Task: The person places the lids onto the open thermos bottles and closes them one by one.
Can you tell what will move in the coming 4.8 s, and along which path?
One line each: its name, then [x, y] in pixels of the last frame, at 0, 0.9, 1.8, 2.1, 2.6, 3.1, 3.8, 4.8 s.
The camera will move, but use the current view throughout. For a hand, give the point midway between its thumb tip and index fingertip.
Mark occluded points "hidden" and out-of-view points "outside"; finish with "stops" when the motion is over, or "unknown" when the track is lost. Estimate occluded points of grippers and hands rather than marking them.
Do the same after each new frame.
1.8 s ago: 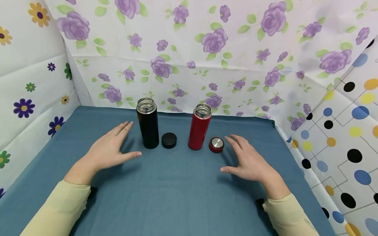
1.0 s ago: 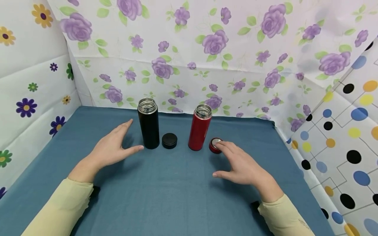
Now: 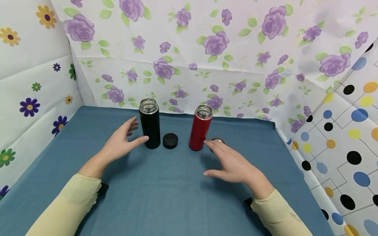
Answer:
left hand: [141, 126] [145, 123] [147, 121] [149, 121] stops
right hand: [202, 157] [190, 155] [178, 150] [174, 148] [168, 144] [163, 140] stops

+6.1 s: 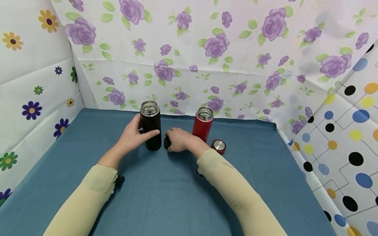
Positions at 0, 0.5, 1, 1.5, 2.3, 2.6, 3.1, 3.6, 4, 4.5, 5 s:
black thermos bottle: [152, 127] [152, 128] [156, 131] [161, 138] [173, 147] [177, 150] [184, 154] [188, 156] stops
black thermos lid: [168, 142] [168, 145] [171, 149] [179, 153] [192, 157] [197, 158] [202, 159] [206, 160] [210, 157] [214, 151] [215, 144]
left hand: [153, 123] [153, 123] [157, 127] [163, 134] [174, 143] [179, 146] [187, 150] [189, 152] stops
right hand: [166, 141] [166, 144] [169, 148] [175, 153] [186, 157] [191, 157] [196, 159] [199, 159] [203, 157] [207, 151] [207, 145]

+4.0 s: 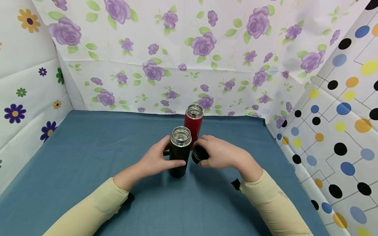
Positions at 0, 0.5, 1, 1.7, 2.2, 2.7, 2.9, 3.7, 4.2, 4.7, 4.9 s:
black thermos lid: [200, 154] [204, 147] [205, 141] [206, 132] [203, 127] [201, 125] [200, 124] [198, 124] [193, 125] [188, 127] [186, 127]
right hand: [194, 154] [197, 148] [198, 142] [198, 133] [195, 128] [193, 127] [192, 126] [190, 126] [186, 128] [181, 129] [180, 129]

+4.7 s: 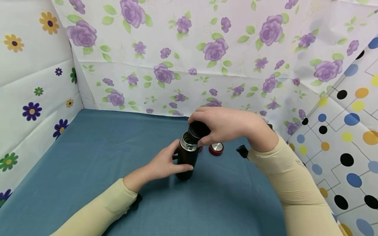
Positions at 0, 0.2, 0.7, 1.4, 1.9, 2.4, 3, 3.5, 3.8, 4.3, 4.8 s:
black thermos lid: [198, 132] [197, 132] [194, 133] [192, 135] [191, 136] [191, 138] stops
right hand: [192, 134] [191, 134] [188, 135] [186, 137] [185, 138] [185, 139] [184, 141] [184, 141] [184, 141] [184, 141] [188, 136]

